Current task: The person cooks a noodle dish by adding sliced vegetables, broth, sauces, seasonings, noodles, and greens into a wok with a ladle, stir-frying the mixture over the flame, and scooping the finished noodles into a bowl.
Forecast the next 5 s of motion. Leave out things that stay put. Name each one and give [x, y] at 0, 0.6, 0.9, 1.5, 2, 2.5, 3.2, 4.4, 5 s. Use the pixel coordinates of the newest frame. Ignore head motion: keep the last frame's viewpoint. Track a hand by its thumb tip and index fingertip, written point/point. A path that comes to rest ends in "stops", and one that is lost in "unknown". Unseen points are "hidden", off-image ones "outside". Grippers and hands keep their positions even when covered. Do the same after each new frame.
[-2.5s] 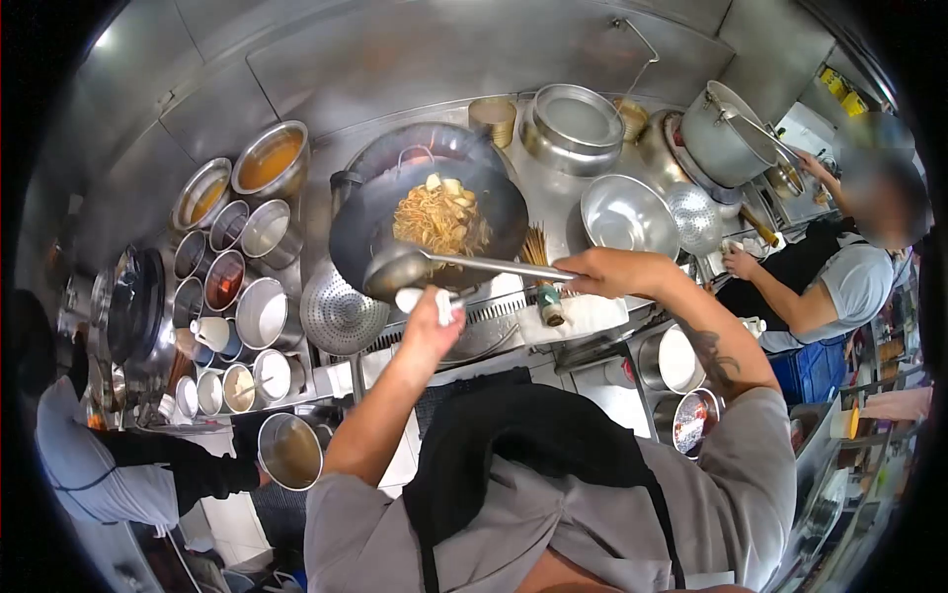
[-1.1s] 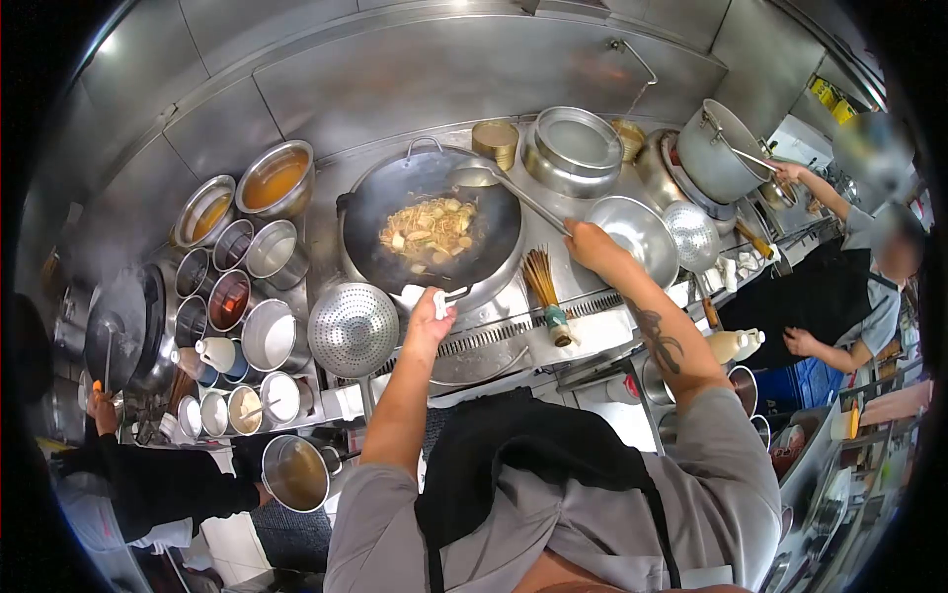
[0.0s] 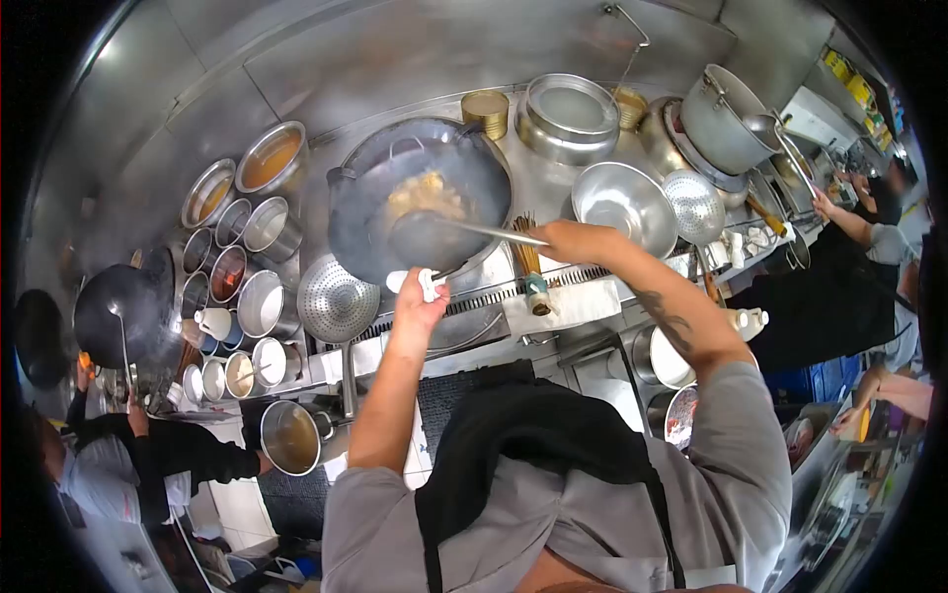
black wok: [419, 211] [404, 215] [401, 212] [397, 217] [405, 239] [400, 212] [398, 202] [593, 379] [526, 533]
steel ladle with wooden handle: [489, 233] [480, 247] [477, 238] [471, 243] [465, 218] [466, 236] [519, 194] [548, 514] [256, 585]
folded white cloth: [419, 283] [402, 286] [392, 291] [392, 282] [407, 345] [394, 290] [381, 295] [423, 416] [357, 350]
stir-fried noodles with vegetables: [424, 200] [391, 226] [388, 210] [376, 220] [377, 179] [386, 211] [387, 196] [611, 463] outside
left hand: [426, 273]/[429, 276] [406, 266]/[410, 270] [397, 272]/[403, 276] [401, 270]/[400, 272] [412, 313]/[414, 320] [404, 281]/[405, 286] [395, 284]/[393, 288] [438, 420]/[446, 423] [351, 351]/[351, 365]
right hand: [541, 249]/[531, 242] [541, 272]/[532, 256] [528, 261]/[522, 247] [541, 272]/[531, 256] [522, 250]/[516, 229] [525, 264]/[518, 245] [537, 243]/[542, 220] [523, 535]/[529, 511] [197, 544]/[227, 542]

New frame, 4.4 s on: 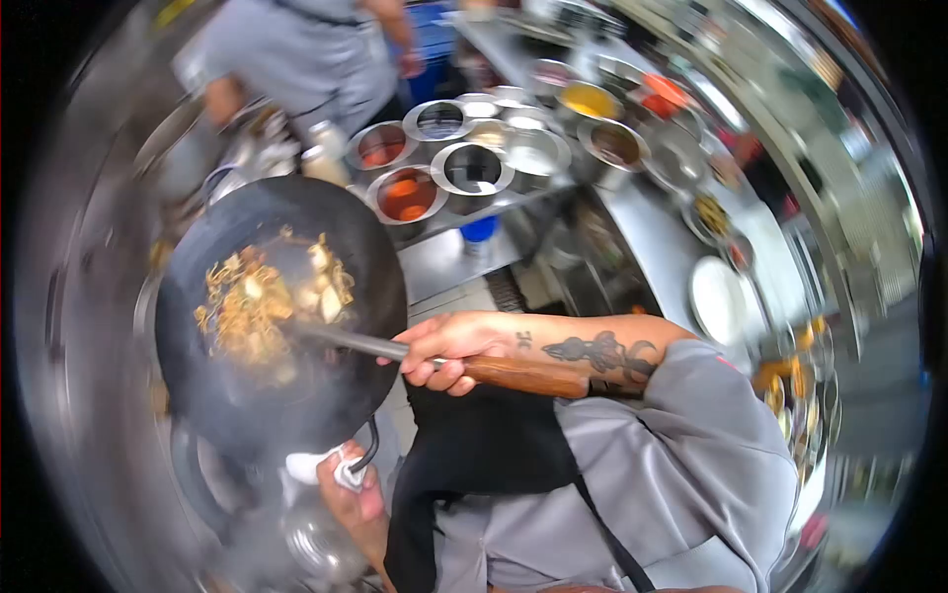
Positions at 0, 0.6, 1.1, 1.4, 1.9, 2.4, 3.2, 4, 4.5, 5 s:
black wok: [281, 314] [264, 389] [597, 334] [656, 259] [667, 200] [671, 206] [698, 221] [710, 239] [704, 222] [717, 213]
steel ladle with wooden handle: [382, 348] outside outside outside [748, 474] [708, 463] [728, 475] [693, 355] [738, 296] [741, 297]
folded white cloth: [329, 468] [226, 511] [379, 467] [449, 388] [508, 289] [506, 293] [535, 304] [569, 317] [573, 313] [589, 303]
stir-fried noodles with vegetables: [271, 304] [238, 382] [703, 367] [883, 400] [792, 360] [737, 368] [742, 391] stops
left hand: [329, 454]/[338, 447] [227, 515]/[239, 518] [402, 474]/[410, 480] [477, 396]/[481, 396] [533, 291]/[536, 293] [530, 299]/[534, 299] [560, 303]/[557, 309] [593, 319]/[592, 326] [596, 309]/[595, 316] [613, 303]/[613, 309]
right hand: [408, 371]/[387, 367] outside unknown

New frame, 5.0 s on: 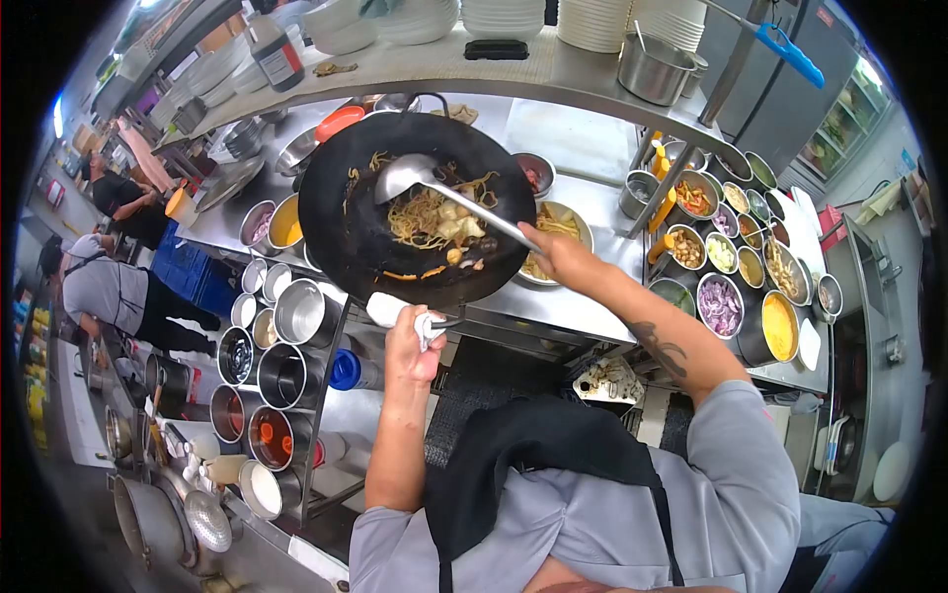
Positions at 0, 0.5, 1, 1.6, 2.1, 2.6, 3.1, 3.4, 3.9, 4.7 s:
black wok: [416, 211] [429, 197] [436, 196] [425, 193] [429, 202] [429, 204] [424, 206] [423, 229] [268, 425] outside
steel ladle with wooden handle: [486, 216] [528, 233] [549, 229] [640, 242] [577, 235] [616, 244] [646, 255] [580, 238] [387, 398] [321, 566]
folded white cloth: [409, 319] [422, 299] [427, 299] [418, 295] [416, 309] [419, 311] [418, 311] [405, 351] [341, 540] outside
left hand: [419, 306]/[422, 308] [434, 287]/[437, 290] [437, 285]/[443, 287] [431, 282]/[431, 283] [428, 297]/[430, 298] [428, 298]/[432, 300] [430, 302]/[430, 303] [412, 337]/[416, 343] [331, 529]/[340, 525] outside
right hand: [554, 256]/[532, 231] [591, 275]/[573, 249] [607, 270]/[592, 242] [703, 286]/[682, 251] [641, 284]/[621, 251] [676, 293]/[658, 260] [705, 301]/[689, 272] [655, 274]/[632, 246] [467, 406]/[433, 387] [344, 530]/[339, 532]

